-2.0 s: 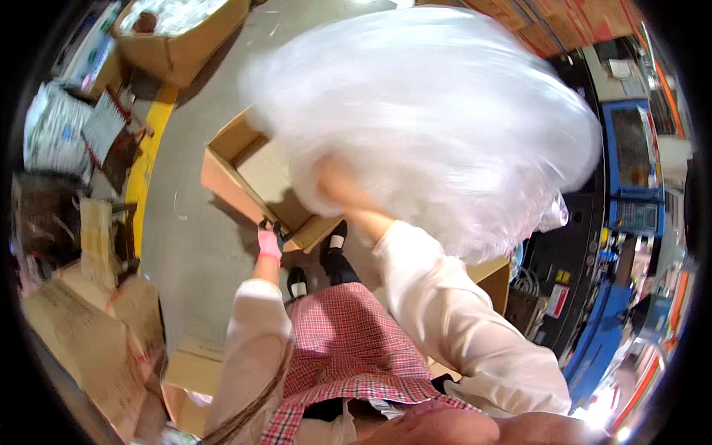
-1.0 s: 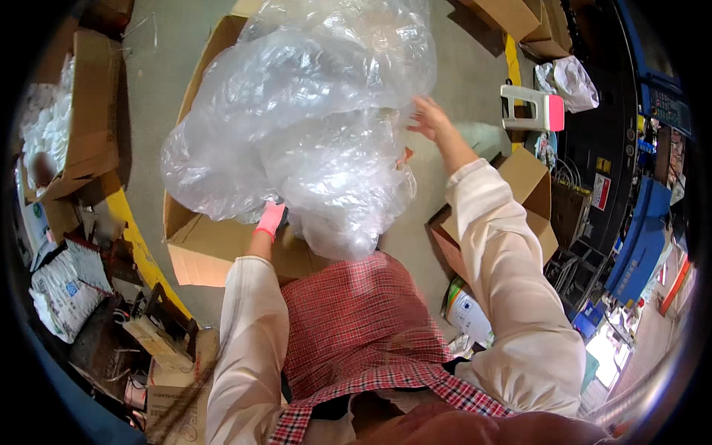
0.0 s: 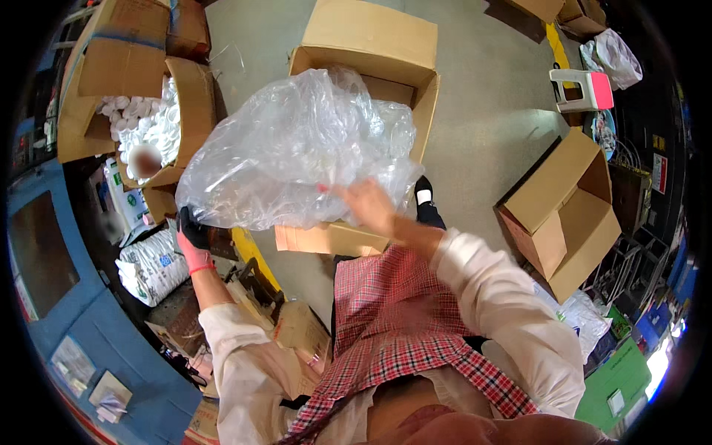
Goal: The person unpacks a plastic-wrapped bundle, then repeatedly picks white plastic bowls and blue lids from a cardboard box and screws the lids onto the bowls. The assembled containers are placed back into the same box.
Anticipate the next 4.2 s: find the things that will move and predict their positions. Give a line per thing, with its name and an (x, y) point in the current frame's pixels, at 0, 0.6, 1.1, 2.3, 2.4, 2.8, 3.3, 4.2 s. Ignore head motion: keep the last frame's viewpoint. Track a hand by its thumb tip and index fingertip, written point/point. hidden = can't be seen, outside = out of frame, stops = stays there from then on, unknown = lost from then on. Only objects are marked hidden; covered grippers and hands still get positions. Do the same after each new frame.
large clear plastic bag: (300, 156) (309, 158) (324, 164) (354, 140) (348, 128) (354, 125) (365, 139) (341, 156)
left hand: (187, 213)/(187, 207) (335, 237)/(325, 216) (335, 197)/(318, 189) (258, 125)/(270, 105) (257, 92)/(269, 69) (274, 29)/(271, 15) (247, 113)/(245, 104) (250, 208)/(254, 200)
right hand: (356, 210)/(337, 191) (340, 175)/(355, 153) (370, 182)/(374, 181) (506, 78)/(507, 67) (506, 71)/(508, 59) (436, 48)/(432, 45) (466, 150)/(470, 143) (434, 247)/(427, 238)

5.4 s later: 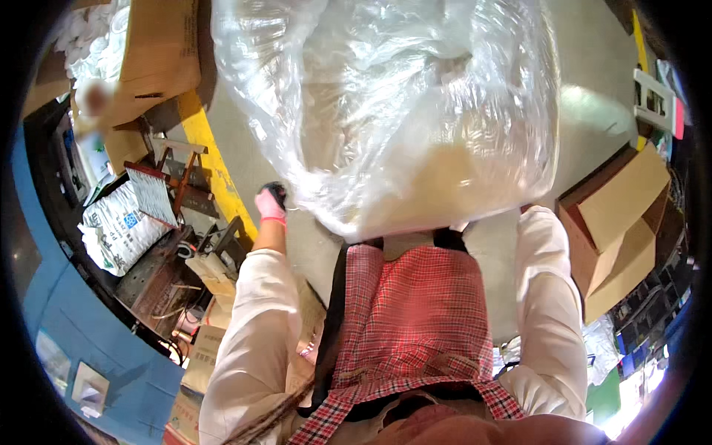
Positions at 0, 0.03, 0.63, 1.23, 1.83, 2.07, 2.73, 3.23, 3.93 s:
large clear plastic bag: (389, 106) (396, 104) (416, 62) (408, 71) (403, 102) (399, 93) (393, 70) (416, 59) (382, 58)
open empty cardboard box: (400, 111) (400, 111) (427, 73) (424, 88) (393, 112) (385, 99) (375, 76) (371, 67) (368, 72)
left hand: (276, 178)/(280, 174) (273, 171)/(275, 168) (268, 72)/(285, 72) (249, 25)/(253, 25) (288, 141)/(288, 137) (372, 202)/(373, 201) (337, 175)/(342, 174) (398, 216)/(387, 179) (237, 39)/(212, 5)
right hand: (515, 183)/(514, 167) (527, 181)/(527, 164) (510, 175)/(505, 169) (523, 172)/(526, 162) (490, 214)/(496, 201) (457, 203)/(460, 196) (491, 181)/(491, 173) (511, 156)/(507, 152) (532, 152)/(536, 152)

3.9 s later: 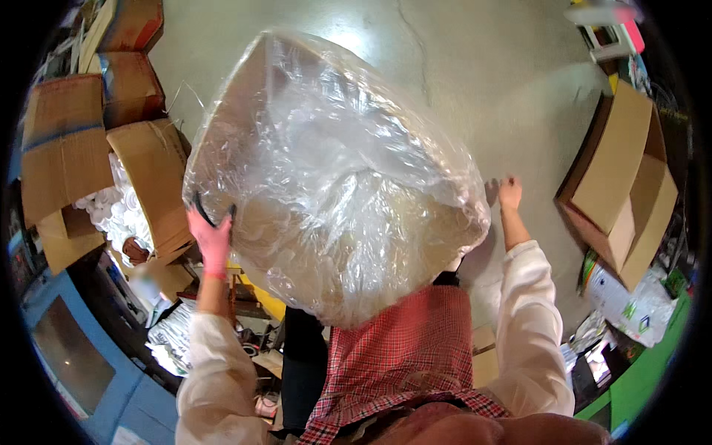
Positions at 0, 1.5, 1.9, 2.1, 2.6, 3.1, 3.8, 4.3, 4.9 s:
large clear plastic bag: (334, 184) (303, 166) (306, 177) (314, 177) (298, 179) (310, 171) (291, 160) (252, 162) (229, 188)
open empty cardboard box: (334, 189) (283, 176) (283, 176) (283, 176) (283, 176) (290, 176) (271, 173) (245, 171) (232, 190)
left hand: (228, 217)/(198, 198) (276, 135)/(284, 120) (260, 121)/(263, 117) (300, 182)/(305, 176) (286, 202)/(295, 195) (262, 175)/(262, 155) (272, 371)/(269, 365) (238, 362)/(241, 357) (154, 332)/(154, 326)
right hand: (502, 179)/(508, 174) (323, 167)/(321, 151) (364, 228)/(366, 226) (365, 157)/(366, 149) (326, 138)/(327, 129) (342, 221)/(340, 212) (300, 234)/(309, 220) (256, 225)/(261, 202) (169, 274)/(172, 258)

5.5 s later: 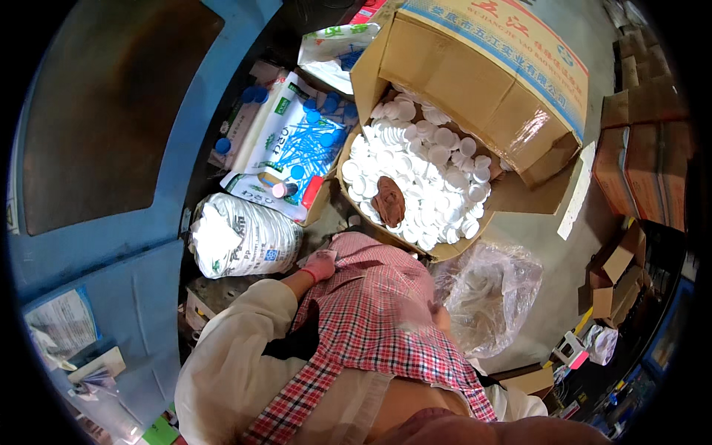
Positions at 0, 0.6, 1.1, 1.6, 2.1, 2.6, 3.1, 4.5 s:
brown cloth rag: (388, 201) (388, 201) (388, 201) (388, 201) (388, 201) (392, 201) (402, 192) (400, 202)
blue plastic lid: (297, 172) (297, 172) (297, 172) (299, 170) (321, 144) (316, 136) (387, 181) (405, 192)
blue plastic lid: hidden (320, 144) (320, 144) (320, 144) (323, 137) (318, 138) (383, 189) (406, 194)
left hand: (332, 263)/(332, 258) (285, 216)/(282, 212) (323, 214)/(328, 198) (299, 171)/(290, 164) (320, 143)/(318, 135) (313, 136)/(312, 130) (386, 173)/(395, 165) (409, 173)/(421, 189)
right hand: (424, 309)/(430, 308) (425, 293)/(432, 288) (411, 281)/(416, 276) (405, 275)/(409, 273) (389, 242)/(389, 234) (394, 212)/(403, 203) (402, 196)/(410, 189) (398, 208)/(399, 203)

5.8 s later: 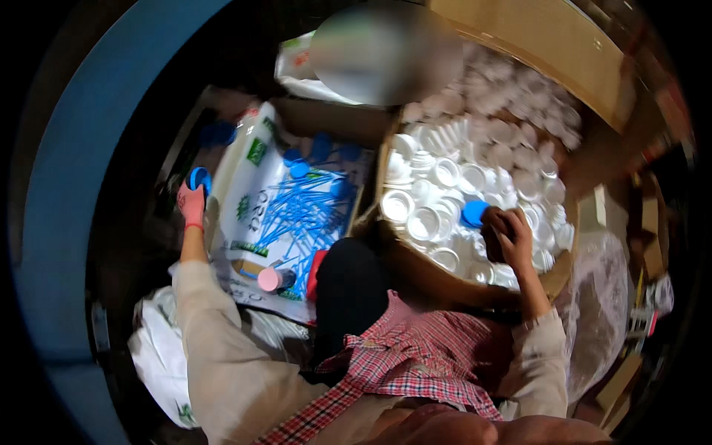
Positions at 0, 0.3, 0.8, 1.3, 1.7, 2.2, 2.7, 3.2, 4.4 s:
brown cloth rag: (495, 234) (490, 222) (507, 223) (464, 252) (471, 262) (469, 258) (487, 219) (527, 237) (507, 220)
blue plastic lid: (199, 181) (455, 197) (484, 227) hidden hidden hidden hidden hidden hidden
blue plastic lid: (211, 135) (211, 135) (211, 135) (211, 135) (234, 132) (245, 132) (468, 196) (506, 229) (493, 235)
blue plastic lid: (224, 131) (224, 131) (224, 131) (224, 131) (224, 131) (248, 126) (470, 181) (520, 224) (506, 233)
left hand: (199, 180)/(189, 173) (452, 205)/(471, 176) (503, 221)/(509, 216) (261, 128)/(251, 129) (223, 130)/(202, 142) (240, 132)/(227, 134) (464, 185)/(468, 164) (501, 217)/(506, 193) (503, 193)/(523, 213)
right hand: (500, 232)/(500, 215) (494, 228)/(504, 214) (514, 231)/(516, 212) (469, 260)/(467, 241) (473, 267)/(472, 250) (469, 262)/(468, 246) (489, 227)/(500, 209) (532, 238)/(539, 228) (511, 232)/(514, 216)

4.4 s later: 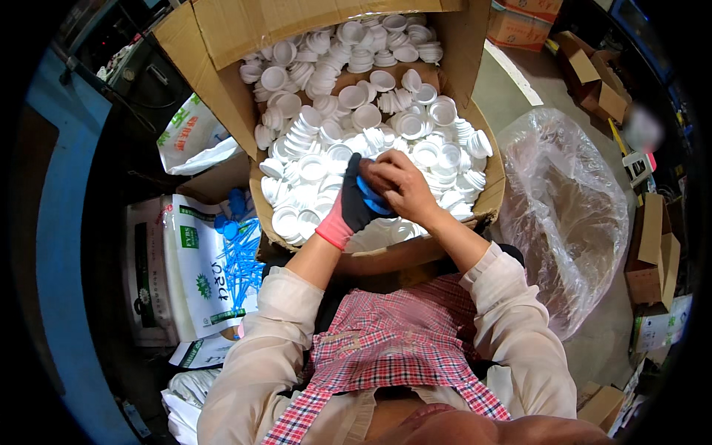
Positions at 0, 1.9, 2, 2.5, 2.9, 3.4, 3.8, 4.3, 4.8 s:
brown cloth rag: (374, 176) (382, 231) (384, 232) (381, 230) (380, 229) (353, 208) (356, 207) (398, 186) (357, 182)
blue plastic lid: (374, 197) (389, 176) stops
blue plastic lid: (372, 191) (363, 212) stops
blue plastic lid: (230, 229) (230, 229) (229, 230) (245, 245) (242, 233) (289, 184) (357, 177) (363, 212) (363, 212)
blue plastic lid: (221, 222) (221, 222) (221, 222) (242, 236) (235, 228) (284, 179) (287, 176) (287, 173) (334, 176)
left hand: (354, 156)/(387, 158) (228, 232)/(219, 231) (231, 235)/(225, 235) (244, 247)/(243, 248) (242, 236)/(237, 237) (284, 177)/(285, 169) (322, 148)/(367, 158) (298, 173)/(282, 157) (331, 182)/(338, 161)
right hand: (384, 184)/(373, 169) (384, 230)/(376, 220) (389, 233)/(379, 220) (386, 230)/(375, 217) (389, 232)/(374, 218) (361, 213)/(349, 194) (358, 213)/(349, 197) (408, 183)/(398, 168) (359, 193)/(352, 175)

